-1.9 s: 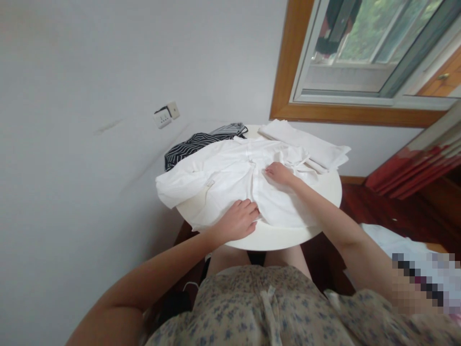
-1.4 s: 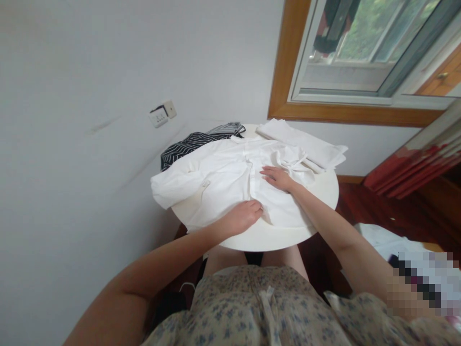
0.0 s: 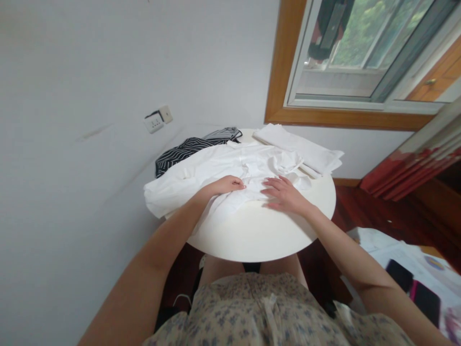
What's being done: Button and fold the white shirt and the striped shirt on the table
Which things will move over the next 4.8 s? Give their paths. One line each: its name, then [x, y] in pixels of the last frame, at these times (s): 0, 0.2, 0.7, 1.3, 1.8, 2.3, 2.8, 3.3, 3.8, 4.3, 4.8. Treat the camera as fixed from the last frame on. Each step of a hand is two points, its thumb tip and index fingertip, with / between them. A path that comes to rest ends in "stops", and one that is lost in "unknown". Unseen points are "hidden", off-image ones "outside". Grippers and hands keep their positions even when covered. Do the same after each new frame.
white button-up shirt: [244, 176] [245, 176] [245, 176] [244, 176] [243, 175] [243, 177] [243, 175] [244, 174] [247, 184] [247, 192] [248, 195]
left hand: [245, 188]/[243, 191] [243, 192]/[244, 185] [219, 219]/[236, 199] [208, 203]/[210, 184] [212, 181]/[200, 183] [206, 195]/[204, 193] [204, 170]/[196, 181] [205, 172]/[195, 169] [196, 211]/[198, 212] [194, 246]/[204, 243] [248, 231]/[248, 228]
right hand: [269, 203]/[263, 193] [274, 193]/[268, 189] [277, 180]/[276, 176] [272, 201]/[267, 177] [276, 170]/[279, 176] [287, 191]/[292, 189] [285, 184]/[292, 188] [288, 168]/[296, 173] [299, 217]/[296, 214] [306, 236]/[285, 227] [300, 249]/[285, 240]

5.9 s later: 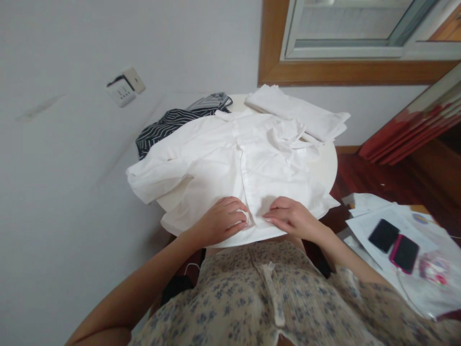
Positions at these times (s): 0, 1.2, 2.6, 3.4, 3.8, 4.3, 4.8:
white button-up shirt: [241, 174] [243, 176] [244, 182] stops
left hand: [246, 224]/[246, 224] [232, 185]/[231, 170] [234, 172]/[237, 160] [241, 177]/[243, 168] [240, 178]/[244, 171] [225, 169]/[227, 159] [224, 171]/[222, 159]
right hand: [271, 221]/[263, 219] [263, 175]/[264, 161] [249, 172]/[248, 154] [244, 164]/[245, 167] [253, 161]/[249, 162] [246, 173]/[240, 163] [246, 175]/[241, 164]

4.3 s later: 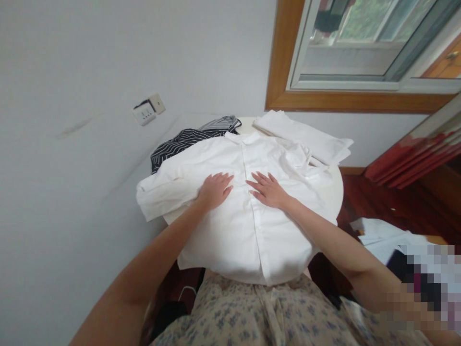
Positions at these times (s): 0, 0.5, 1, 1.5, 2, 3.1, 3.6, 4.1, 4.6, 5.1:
white button-up shirt: [251, 203] [252, 205] [252, 204] [251, 204] [250, 205] [250, 217] [250, 215] [249, 214] stops
left hand: [232, 187]/[235, 177] [232, 189]/[230, 177] [243, 167]/[244, 160] [243, 168]/[243, 160] [245, 169]/[246, 162] [246, 168]/[248, 160] [244, 165]/[241, 159] [242, 159]/[240, 159] [240, 157]/[239, 158] [239, 158]/[239, 156]
right hand: [253, 193]/[247, 182] [253, 195]/[248, 183] [253, 195]/[248, 184] [248, 167]/[248, 159] [247, 173]/[246, 163] [248, 177]/[248, 174] [249, 167]/[252, 159] [246, 165]/[246, 159] [246, 165]/[244, 161] [243, 167]/[242, 160]

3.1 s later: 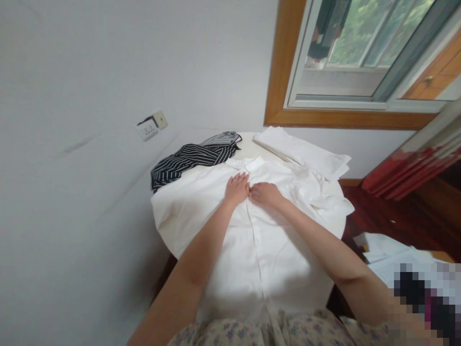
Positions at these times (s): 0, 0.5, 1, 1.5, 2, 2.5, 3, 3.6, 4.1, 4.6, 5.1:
left hand: [248, 184]/[249, 175] [246, 180]/[242, 175] [244, 174]/[241, 174] [241, 172]/[241, 173] [240, 173]/[240, 171] [236, 174]/[242, 170] [236, 174]/[242, 170] [238, 177]/[244, 170] [237, 177]/[238, 171] [239, 177]/[234, 171] [239, 174]/[237, 167]
right hand: [251, 193]/[250, 190] [251, 183]/[253, 174] [248, 181]/[247, 174] [248, 180]/[245, 176] [245, 182]/[244, 175] [244, 183]/[243, 176] [246, 182]/[244, 176] [260, 176]/[261, 171] unknown

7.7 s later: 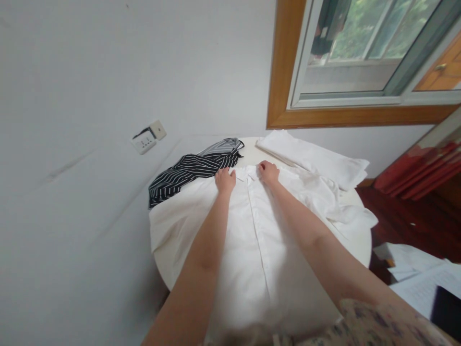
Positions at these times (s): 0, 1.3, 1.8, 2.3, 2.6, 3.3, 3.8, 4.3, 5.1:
left hand: [233, 171]/[229, 168] [231, 168]/[231, 168] [231, 167]/[233, 168] [229, 167]/[231, 167] [228, 167]/[231, 167] [228, 166]/[231, 167] [236, 174]/[231, 167] [244, 176]/[244, 175] [244, 176]/[245, 170]
right hand: [262, 167]/[260, 166] [261, 165]/[262, 168] [262, 166]/[262, 167] [262, 164]/[262, 163] [263, 163]/[262, 165] [263, 162]/[262, 164] [261, 167]/[262, 167] [266, 162]/[265, 158] [250, 175]/[253, 167]

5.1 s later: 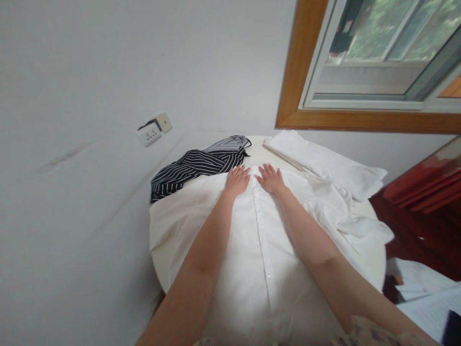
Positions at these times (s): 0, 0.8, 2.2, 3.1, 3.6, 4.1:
white button-up shirt: [262, 248] [260, 250] [264, 258] [265, 264] [263, 259] [262, 256]
left hand: [249, 176]/[251, 169] [245, 189]/[244, 179] [252, 221]/[251, 205] [247, 290]/[258, 262] [219, 228]/[220, 210] [228, 201]/[226, 188]
right hand: [256, 176]/[260, 168] [256, 176]/[260, 168] [260, 220]/[262, 200] stops

